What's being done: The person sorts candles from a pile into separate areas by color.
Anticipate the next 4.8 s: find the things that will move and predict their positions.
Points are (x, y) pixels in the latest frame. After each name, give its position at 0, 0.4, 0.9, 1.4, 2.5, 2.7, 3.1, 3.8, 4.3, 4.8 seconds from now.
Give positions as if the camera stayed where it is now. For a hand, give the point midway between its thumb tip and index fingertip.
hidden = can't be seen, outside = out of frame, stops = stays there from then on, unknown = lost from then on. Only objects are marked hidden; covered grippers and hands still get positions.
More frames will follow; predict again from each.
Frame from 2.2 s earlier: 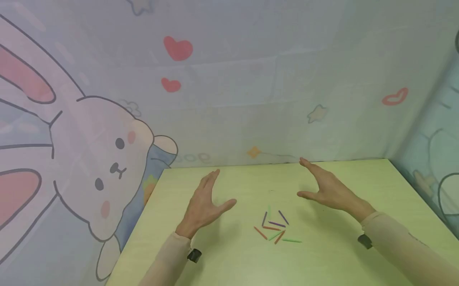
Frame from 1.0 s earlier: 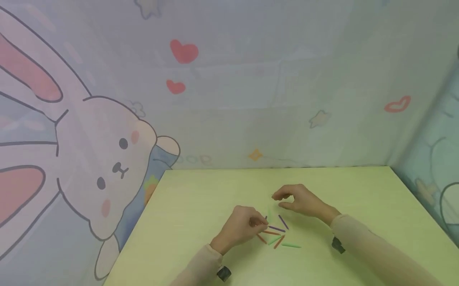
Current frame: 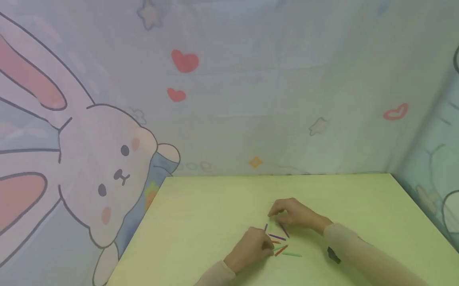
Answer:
green candle: (277, 249) (279, 249) (267, 229) (231, 195) (195, 207) (191, 208) stops
green candle: (270, 222) (270, 222) (269, 223) (269, 225) (271, 227) (271, 227) (271, 228) (272, 217) (267, 202) (260, 197)
left hand: (269, 244) (268, 242) (257, 225) (227, 192) (191, 203) (189, 205) (190, 209) (193, 208) (217, 206) (258, 230)
right hand: (268, 213) (268, 214) (268, 217) (267, 220) (269, 220) (269, 220) (269, 220) (269, 211) (263, 197) (259, 194)

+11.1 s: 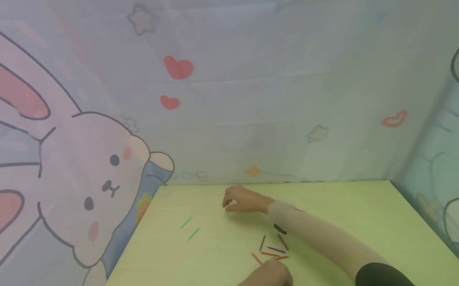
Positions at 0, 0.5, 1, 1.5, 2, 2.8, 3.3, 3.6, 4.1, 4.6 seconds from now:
green candle: hidden hidden outside (263, 241) (218, 215) (192, 227) (192, 228) (192, 227) (192, 228) (190, 230)
purple candle: (283, 241) (283, 241) (283, 241) (283, 241) (283, 241) (282, 238) (282, 239) (281, 237) (279, 229) (272, 218)
right hand: (224, 205) (250, 201) (267, 203) (269, 211) (275, 225) (281, 234) (282, 233) (283, 232) (281, 225) (273, 216)

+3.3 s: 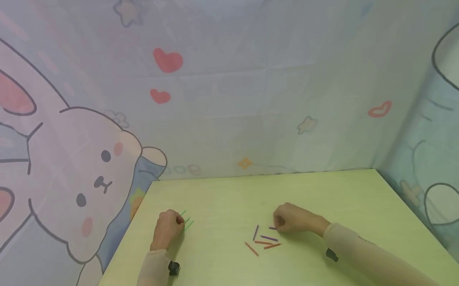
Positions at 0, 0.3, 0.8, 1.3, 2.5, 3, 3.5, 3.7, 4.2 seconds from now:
purple candle: (274, 229) (273, 226) (271, 219) (264, 209) (253, 201) stops
left hand: (184, 219) (184, 219) (184, 217) (220, 224) (253, 225) stops
right hand: (274, 223) (275, 222) (273, 215) (266, 207) (253, 197) (253, 198) (253, 198) (253, 198) (262, 207)

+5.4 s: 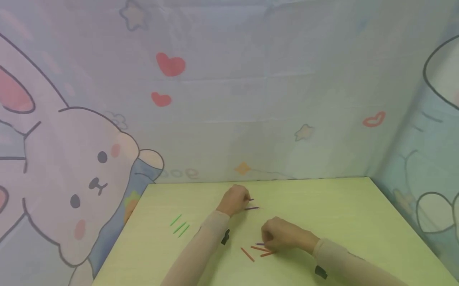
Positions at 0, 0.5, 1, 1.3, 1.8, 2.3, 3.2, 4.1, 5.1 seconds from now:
purple candle: (262, 244) (262, 244) (262, 244) (261, 245) (262, 244) (262, 237) (253, 200) (245, 207) (244, 207)
left hand: (246, 197) (248, 200) (251, 205) (248, 203) (247, 203) (246, 197) (241, 226) (250, 251) (247, 247)
right hand: (264, 239) (265, 238) (264, 238) (264, 238) (265, 238) (264, 230) (253, 198) (245, 207) (243, 205)

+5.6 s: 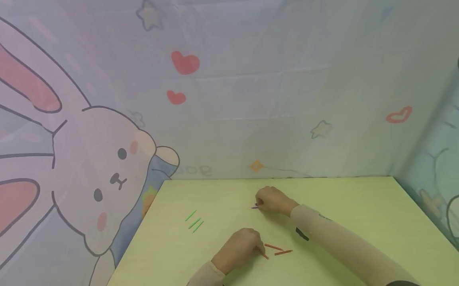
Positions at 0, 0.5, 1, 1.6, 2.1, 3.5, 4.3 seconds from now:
right hand: (257, 203) (257, 203) (258, 202) (265, 205) (271, 215) (285, 247) (280, 246)

